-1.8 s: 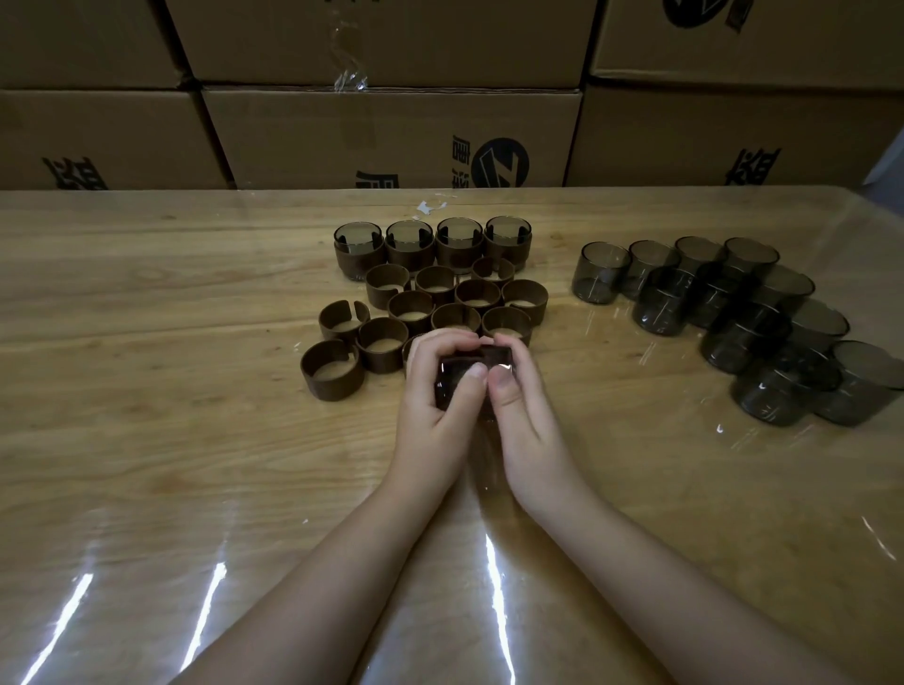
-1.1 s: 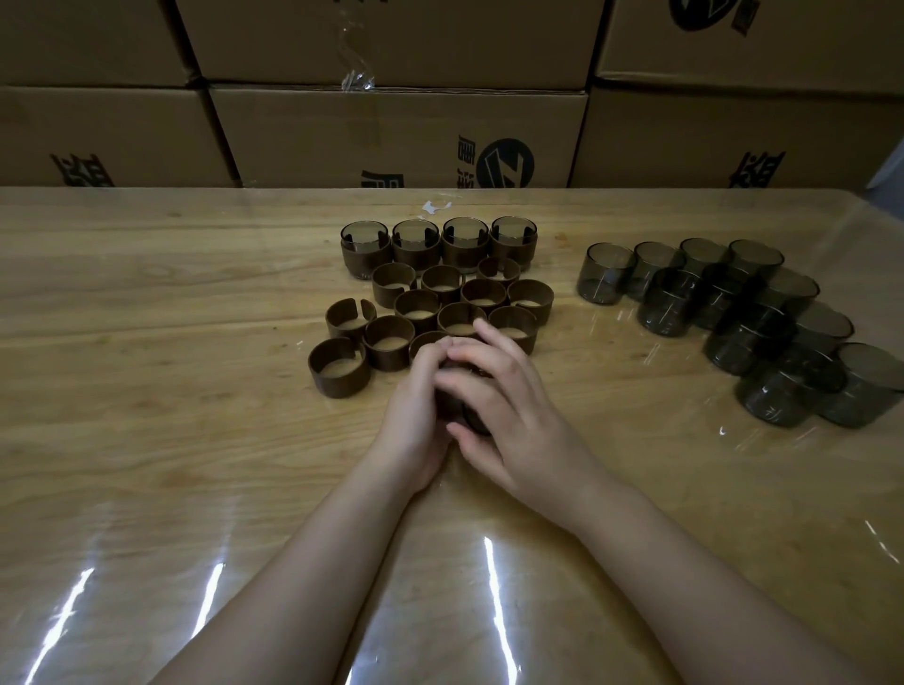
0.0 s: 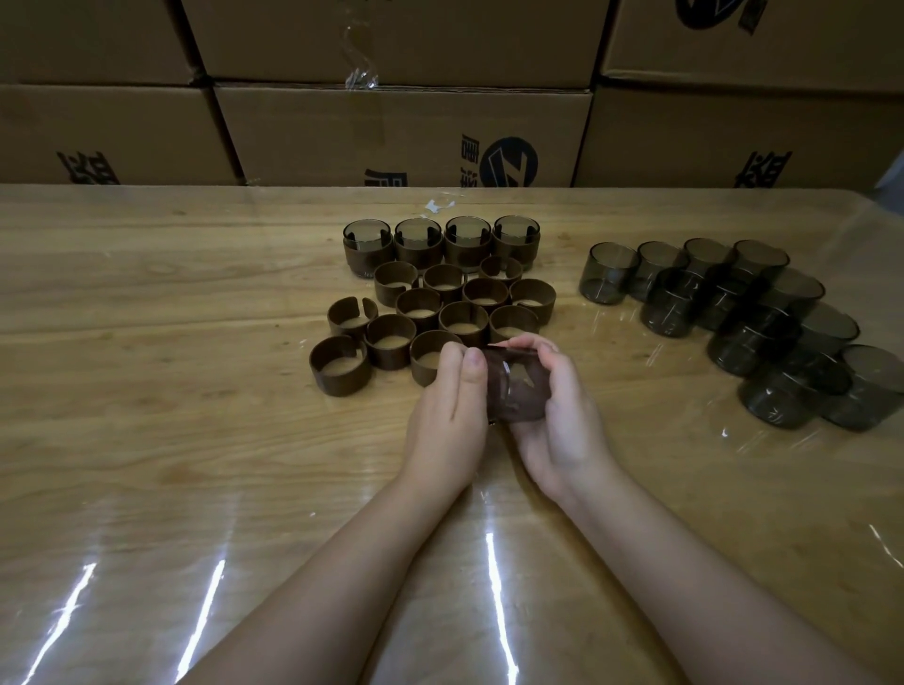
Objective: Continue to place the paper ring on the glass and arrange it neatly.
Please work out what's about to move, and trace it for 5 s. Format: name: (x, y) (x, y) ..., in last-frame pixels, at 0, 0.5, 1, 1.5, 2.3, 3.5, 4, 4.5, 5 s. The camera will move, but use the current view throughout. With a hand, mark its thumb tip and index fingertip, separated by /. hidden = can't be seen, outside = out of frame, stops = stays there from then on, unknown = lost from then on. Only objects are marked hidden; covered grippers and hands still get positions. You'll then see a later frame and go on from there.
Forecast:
smoky gray glass cup: (511, 384) (515, 377) (500, 386) (510, 369) (462, 341) (458, 344) (488, 352) (492, 363) (490, 363)
brown paper ring: (513, 323) (513, 323) (513, 323) (513, 323) (513, 323) (532, 345) (559, 341) (527, 370) (524, 374)
left hand: (476, 350)/(484, 380) (531, 383)/(510, 353) (459, 337)/(484, 364) (468, 340)/(483, 374) (424, 325)/(462, 331) (423, 324)/(467, 335) (513, 373)/(480, 323) (509, 358)/(484, 335) (521, 382)/(487, 333)
right hand: (534, 344)/(507, 341) (541, 346)/(515, 337) (500, 362)/(494, 325) (553, 322)/(480, 369) (539, 357)/(528, 306) (547, 344)/(529, 345) (566, 347)/(567, 337) (539, 343)/(520, 320) (532, 345)/(500, 319)

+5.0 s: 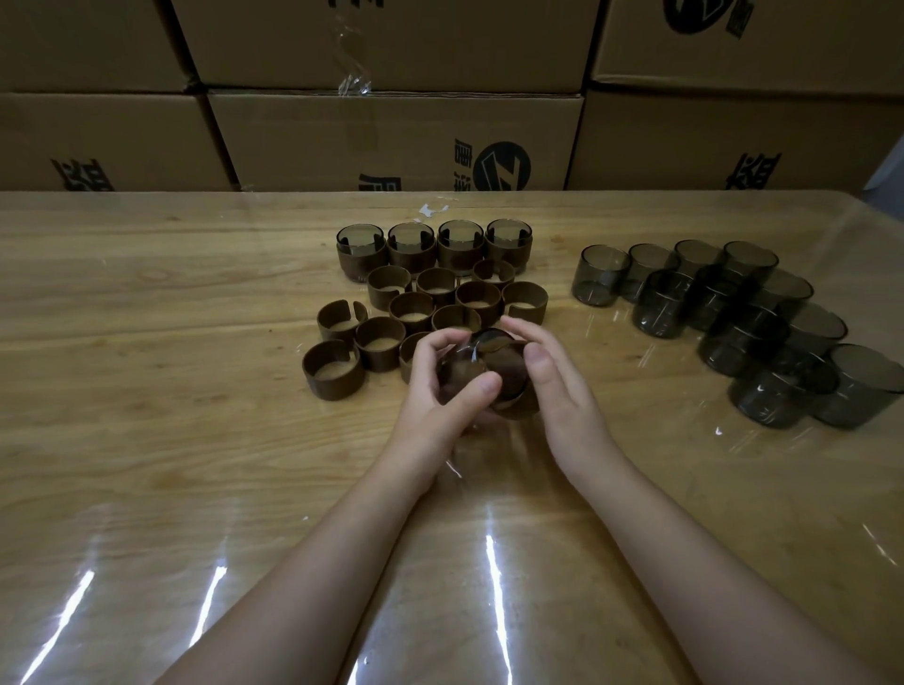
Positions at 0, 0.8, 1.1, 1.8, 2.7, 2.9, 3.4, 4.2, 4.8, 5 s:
brown paper ring: (510, 376) (513, 371) (517, 369) (516, 366) (482, 373) (483, 375) (479, 377) (472, 352) (483, 367) (482, 353)
left hand: (510, 384)/(477, 335) (499, 373)/(474, 333) (506, 369)/(476, 333) (499, 367)/(475, 333) (439, 325)/(489, 338) (441, 328)/(494, 338) (438, 332)/(492, 340) (441, 352)/(465, 323) (467, 375)/(467, 322) (464, 355)/(455, 312)
right hand: (521, 347)/(490, 322) (534, 333)/(478, 350) (538, 341)/(476, 366) (539, 340)/(479, 360) (520, 347)/(485, 348) (522, 349)/(491, 341) (518, 350)/(492, 328) (483, 376)/(485, 322) (501, 364)/(501, 311) (501, 361)/(505, 309)

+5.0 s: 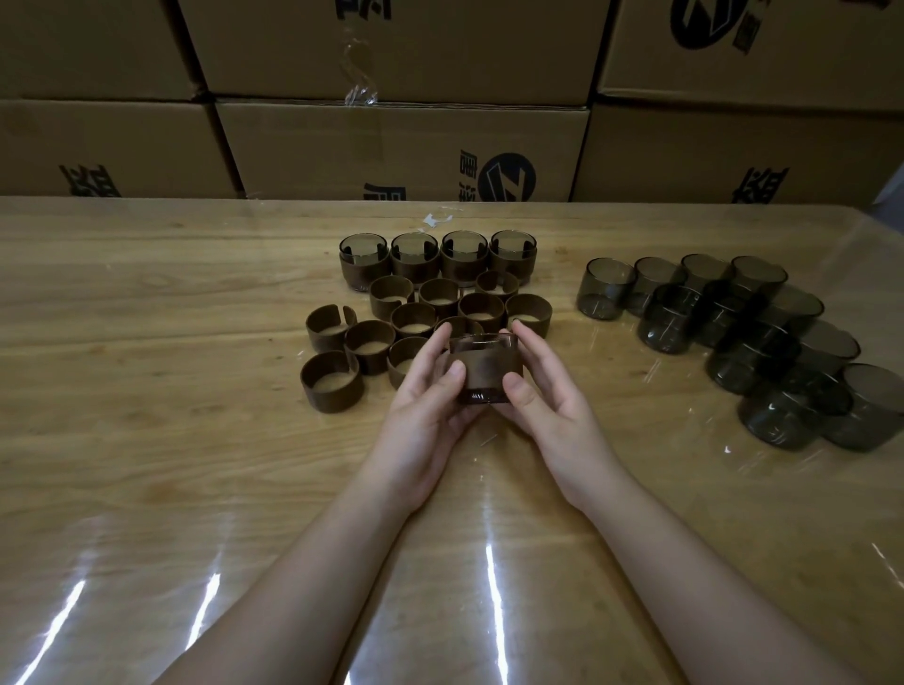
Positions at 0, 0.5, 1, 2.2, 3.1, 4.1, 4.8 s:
smoky gray glass cup: (484, 367) (486, 372) (487, 372) (486, 362) (487, 364) (491, 370) (584, 214)
brown paper ring: (484, 370) (486, 373) (487, 374) (486, 361) (487, 362) (485, 376) (578, 223)
left hand: (466, 369)/(457, 325) (468, 370)/(471, 335) (470, 369)/(474, 336) (484, 379)/(457, 333) (481, 381)/(454, 334) (493, 399)/(475, 334) (485, 393)/(494, 364)
right hand: (503, 377)/(509, 323) (500, 379)/(507, 332) (501, 379)/(505, 332) (481, 387)/(519, 327) (489, 388)/(518, 331) (506, 379)/(513, 369) (594, 223)/(596, 220)

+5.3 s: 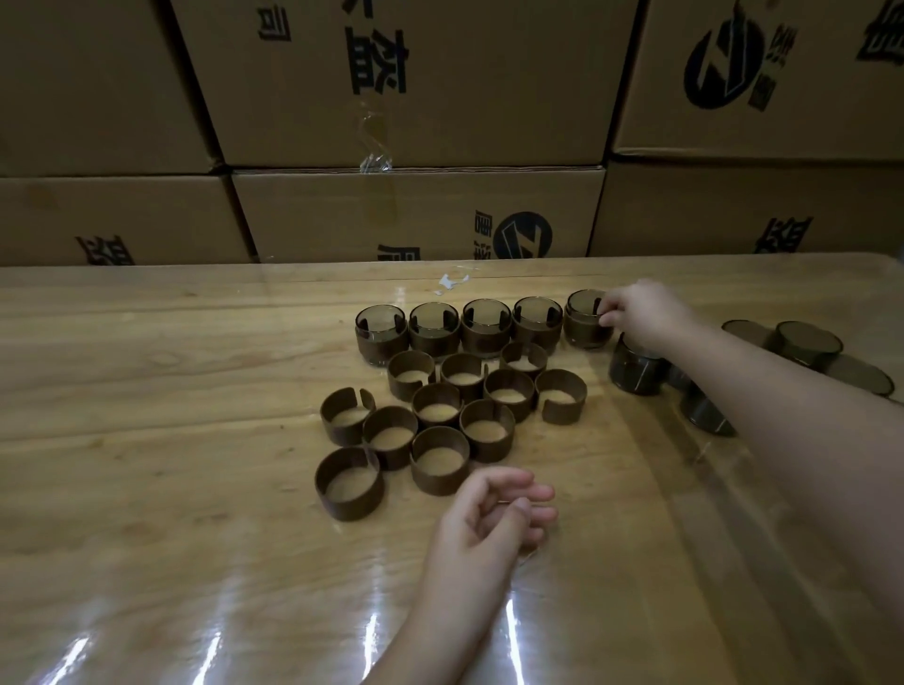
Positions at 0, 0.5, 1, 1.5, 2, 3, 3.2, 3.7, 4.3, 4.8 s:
smoky gray glass cup: (637, 366) (637, 366) (637, 366) (637, 366) (639, 360) (506, 511) (507, 515) (505, 535) (523, 506) (510, 477)
left hand: (519, 505)/(534, 485) (519, 501)/(534, 482) (521, 502)/(535, 481) (527, 506)/(539, 500) (531, 504)/(542, 496) (464, 449)/(498, 463) (461, 456)/(506, 475) (489, 481)/(535, 485) (520, 487)/(529, 465) (542, 508)/(490, 438)
right hand: (603, 319)/(601, 308) (600, 319)/(595, 312) (591, 324)/(596, 308) (558, 506)/(541, 520) (631, 373)/(625, 367) (543, 546)/(547, 532) (506, 569)/(521, 473) (499, 585)/(512, 494) (546, 526)/(546, 443) (548, 508)/(535, 462)

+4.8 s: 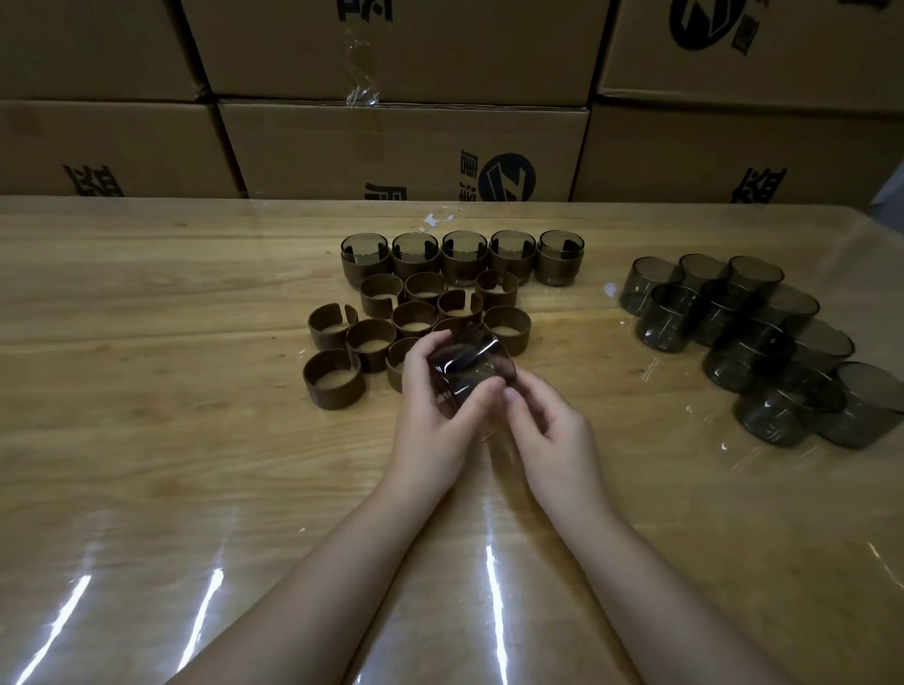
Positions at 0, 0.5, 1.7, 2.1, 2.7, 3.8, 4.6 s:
smoky gray glass cup: (472, 366) (469, 367) (445, 383) (452, 380) (490, 408) (506, 412) (501, 411)
left hand: (497, 386)/(455, 331) (491, 385)/(449, 333) (408, 350)/(453, 359) (443, 352)/(460, 354) (470, 368)/(497, 385) (521, 400)/(492, 336) (506, 385)/(494, 340)
right hand: (504, 394)/(496, 357) (496, 405)/(501, 345) (485, 396)/(464, 370) (494, 394)/(466, 404) (474, 406)/(504, 392) (544, 382)/(512, 374) (525, 383)/(496, 375)

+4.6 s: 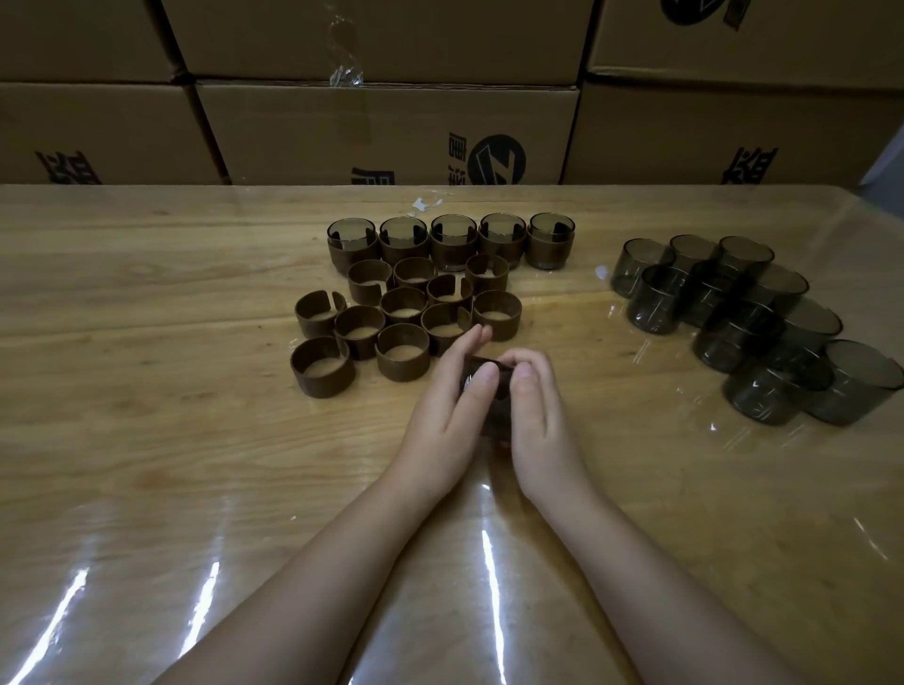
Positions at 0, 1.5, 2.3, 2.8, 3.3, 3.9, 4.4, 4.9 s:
smoky gray glass cup: (492, 395) (495, 404) (450, 351) (453, 354) (454, 352) (465, 360) (485, 370) (485, 379)
brown paper ring: (496, 314) (496, 314) (496, 314) (495, 313) (565, 338) (547, 362) (529, 395) (514, 403)
left hand: (496, 368)/(484, 324) (482, 357)/(490, 375) (417, 317)/(456, 338) (447, 340)/(459, 327) (457, 346)/(445, 308) (484, 371)/(462, 326) (492, 371)/(479, 324) (520, 399)/(491, 332)
right hand: (515, 367)/(486, 359) (479, 390)/(497, 369) (535, 349)/(511, 343) (487, 333)/(491, 296) (523, 367)/(540, 352) (551, 346)/(517, 372) (505, 374)/(502, 388) (500, 374)/(502, 346)

